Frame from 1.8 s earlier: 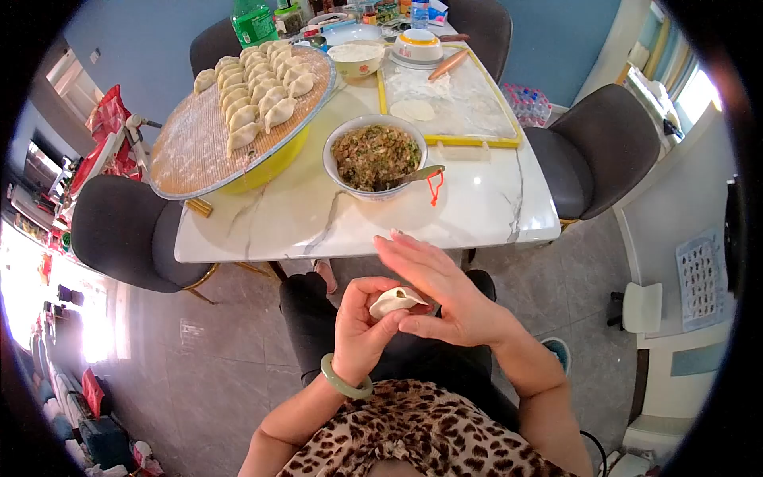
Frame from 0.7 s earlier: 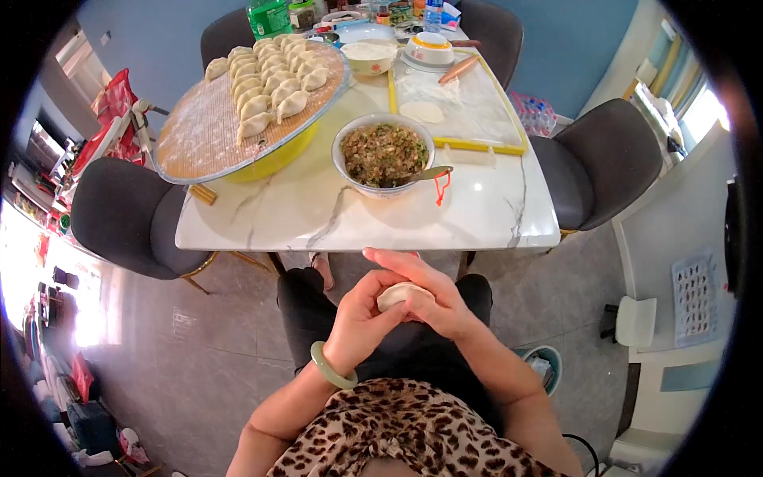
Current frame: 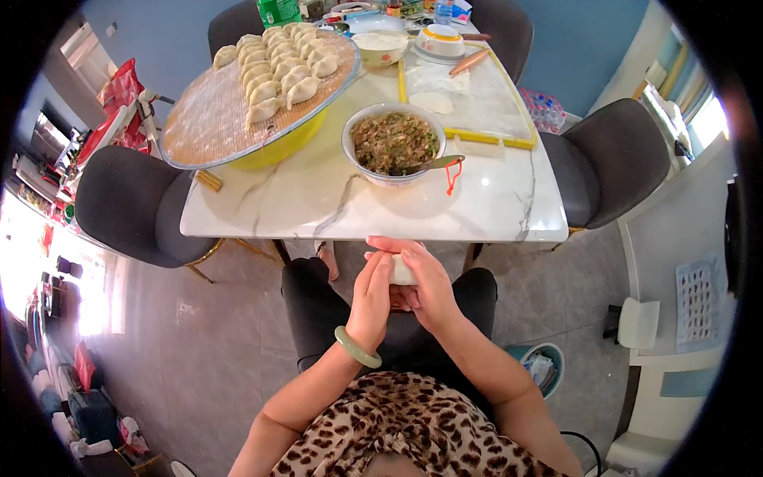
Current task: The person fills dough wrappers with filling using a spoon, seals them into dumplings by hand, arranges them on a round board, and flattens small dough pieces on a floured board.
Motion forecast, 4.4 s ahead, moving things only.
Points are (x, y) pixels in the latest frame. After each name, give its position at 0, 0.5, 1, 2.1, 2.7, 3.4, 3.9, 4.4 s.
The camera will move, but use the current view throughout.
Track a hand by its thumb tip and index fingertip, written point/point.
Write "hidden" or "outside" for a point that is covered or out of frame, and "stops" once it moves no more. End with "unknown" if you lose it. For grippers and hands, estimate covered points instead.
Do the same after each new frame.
white dumpling: (402, 270) (404, 278) (403, 294) (411, 273) (266, 130) (225, 49) (225, 56) (225, 56)
left hand: (374, 236)/(394, 240) (377, 238)/(399, 247) (383, 251)/(399, 252) (389, 244)/(405, 253) (333, 235)/(351, 235) (291, 198)/(309, 205) (341, 233)/(356, 235) (391, 247)/(400, 251)
right hand: (399, 233)/(370, 222) (395, 238)/(371, 236) (392, 254)/(371, 246) (389, 264)/(388, 236) (257, 122)/(251, 124) (223, 43)/(227, 41) outside (419, 76)/(411, 74)

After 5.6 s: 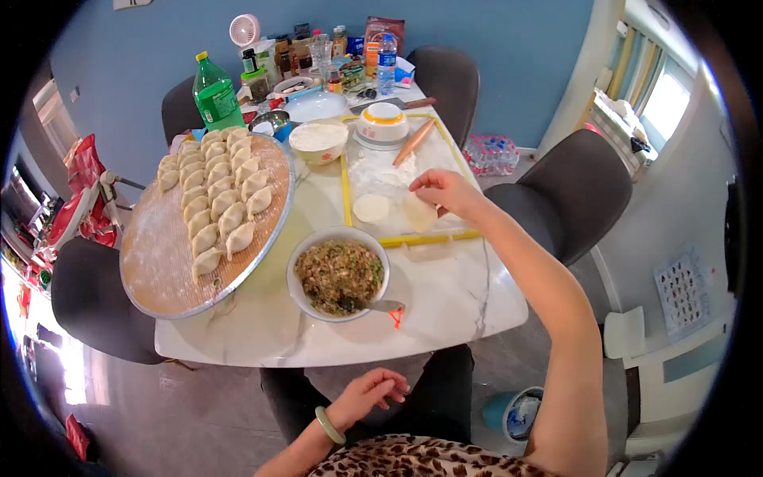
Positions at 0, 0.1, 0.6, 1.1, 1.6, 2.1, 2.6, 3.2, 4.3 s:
round dough wrapper: (418, 211) (434, 239) (388, 380) (351, 370) (324, 351) (322, 347) (320, 345) (328, 344) (320, 356)
metal spoon with red string: (377, 305) (377, 305) (377, 305) (375, 290) (358, 284) (343, 284) (359, 289) (364, 311) (347, 366)
left hand: (381, 363)/(392, 362) (379, 346)/(399, 351) (353, 345)/(391, 339) (318, 334)/(346, 332) (290, 318)/(318, 313) (291, 315)/(316, 309) (288, 313)/(315, 307) (286, 313)/(317, 300) (273, 333)/(301, 319)
right hand: (408, 175)/(403, 174) (422, 200)/(414, 196) (393, 335)/(388, 326) (354, 284)/(350, 270) (358, 289)/(343, 273) (358, 290)/(346, 280) (370, 263)/(361, 270) (391, 273)/(374, 285) (381, 379)/(360, 367)

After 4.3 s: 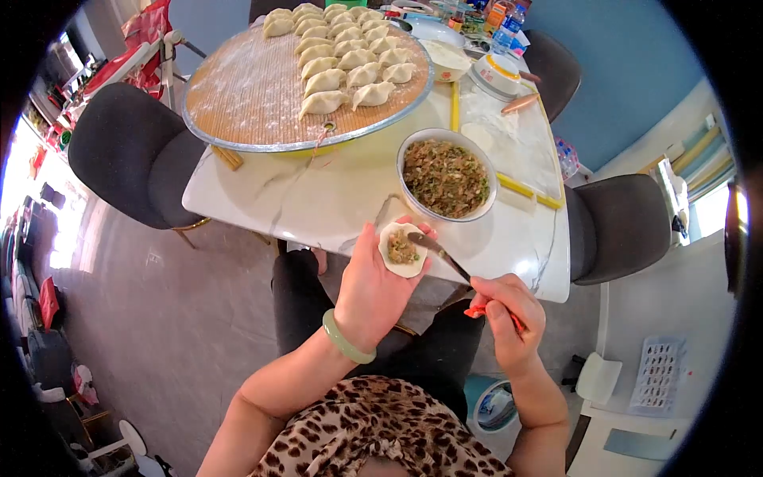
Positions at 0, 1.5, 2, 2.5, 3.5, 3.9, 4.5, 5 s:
round dough wrapper: (402, 249) (405, 255) (450, 299) (452, 336) (449, 350) (450, 341) (428, 316) (420, 314)
metal spoon with red string: (451, 261) (473, 205) (485, 213) stops
left hand: (358, 207)/(401, 202) (366, 211)/(406, 205) (417, 252)/(460, 254) (460, 331)/(471, 300) (455, 349)/(464, 273) (450, 335)/(465, 303) (430, 312)/(443, 292) (425, 310)/(436, 294)
right hand: (478, 286)/(464, 266) (492, 181)/(483, 174) (455, 312)/(460, 303) (453, 330)/(466, 321) (457, 335)/(466, 326) (449, 340)/(459, 277) (422, 315)/(411, 269) (426, 310)/(421, 296)

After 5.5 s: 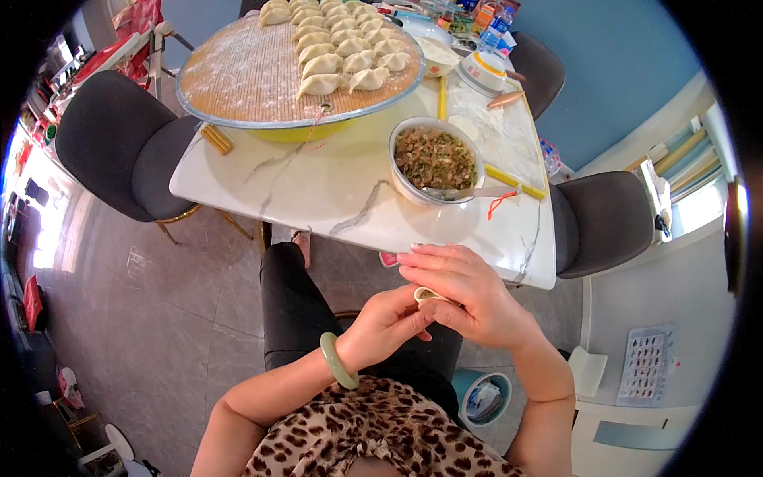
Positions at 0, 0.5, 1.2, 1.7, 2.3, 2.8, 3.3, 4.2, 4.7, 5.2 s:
round dough wrapper: (430, 297) (429, 298) (413, 285) (421, 305) (415, 318) (420, 332) (418, 329) (424, 297) (412, 308) (417, 301)
left hand: (423, 294)/(430, 282) (417, 289)/(426, 280) (408, 273)/(415, 248) (422, 300)/(415, 268) (429, 310)/(425, 280) (434, 323)/(427, 294) (434, 320)/(434, 289) (410, 257)/(427, 263) (391, 257)/(406, 269) (407, 253)/(424, 272)
right hand: (415, 290)/(402, 253) (406, 291)/(391, 247) (406, 296)/(413, 220) (422, 305)/(436, 249) (457, 319)/(455, 254) (431, 325)/(435, 277) (429, 319)/(419, 280) (429, 258)/(399, 236) (411, 270)/(388, 259) (424, 260)/(392, 249)

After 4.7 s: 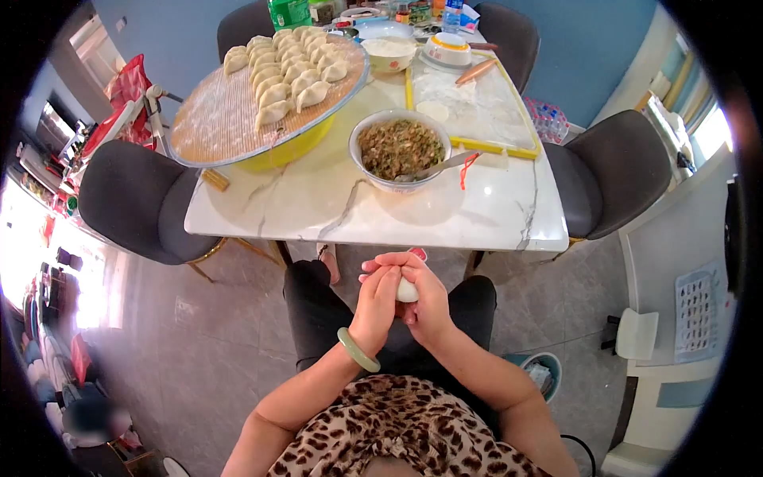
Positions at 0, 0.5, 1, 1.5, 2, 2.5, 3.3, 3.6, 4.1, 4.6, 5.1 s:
round dough wrapper: (407, 290) (401, 280) (398, 305) (402, 268) (242, 69) (229, 59) (234, 63) stops
round dough wrapper: (432, 111) (432, 111) (432, 111) (432, 111) (432, 111) (432, 111) (432, 111) (432, 111) (428, 109) (486, 114) (426, 253)
left hand: (374, 244)/(395, 253) (378, 235)/(402, 250) (378, 259)/(393, 268) (383, 251)/(380, 226) (311, 182)/(320, 172) (315, 201)/(319, 197) (345, 216)/(356, 211) (373, 235)/(384, 231) (419, 241)/(427, 239) (406, 186)/(430, 196) (393, 214)/(432, 203)
right hand: (394, 252)/(369, 245) (397, 238)/(365, 234) (397, 267)/(372, 252) (385, 253)/(382, 226) (232, 56)/(234, 56) (222, 54)/(225, 52) outside (447, 81)/(443, 79) (413, 87)/(411, 85) (472, 89)/(471, 86) (448, 218)/(442, 215)

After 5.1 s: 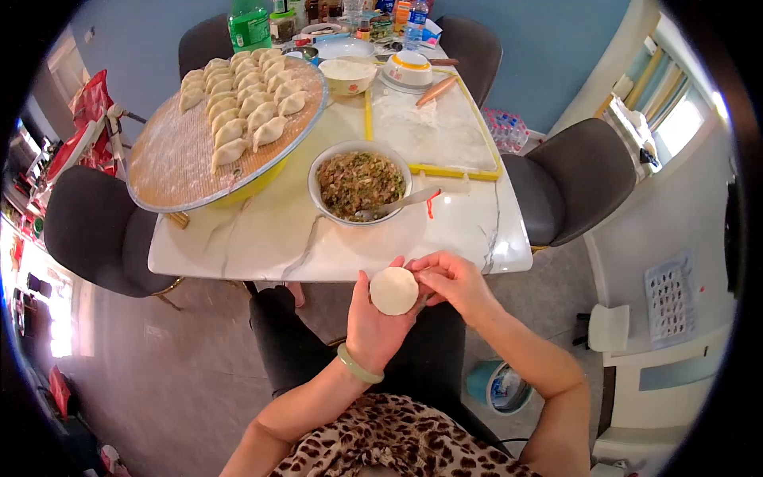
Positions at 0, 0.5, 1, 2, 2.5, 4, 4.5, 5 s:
round dough wrapper: (393, 291) (358, 278) (349, 266) (344, 262) (343, 247) (337, 261) stops
metal spoon with red string: (403, 203) (396, 193) (398, 137) (378, 196) (393, 202) (382, 276) (367, 281) (368, 274)
left hand: (358, 255)/(396, 240) (325, 239)/(352, 234) (323, 229)/(349, 228) (315, 227)/(343, 223) (312, 215)/(344, 210) (295, 234)/(327, 221) (284, 237)/(323, 215) (293, 239)/(328, 221)
right hand: (413, 255)/(407, 251) (393, 169)/(386, 165) (424, 146)/(414, 130) (394, 193)/(379, 184) (416, 175)/(399, 189) (395, 300)/(380, 281) (403, 281)/(385, 273) (400, 259)/(382, 258)

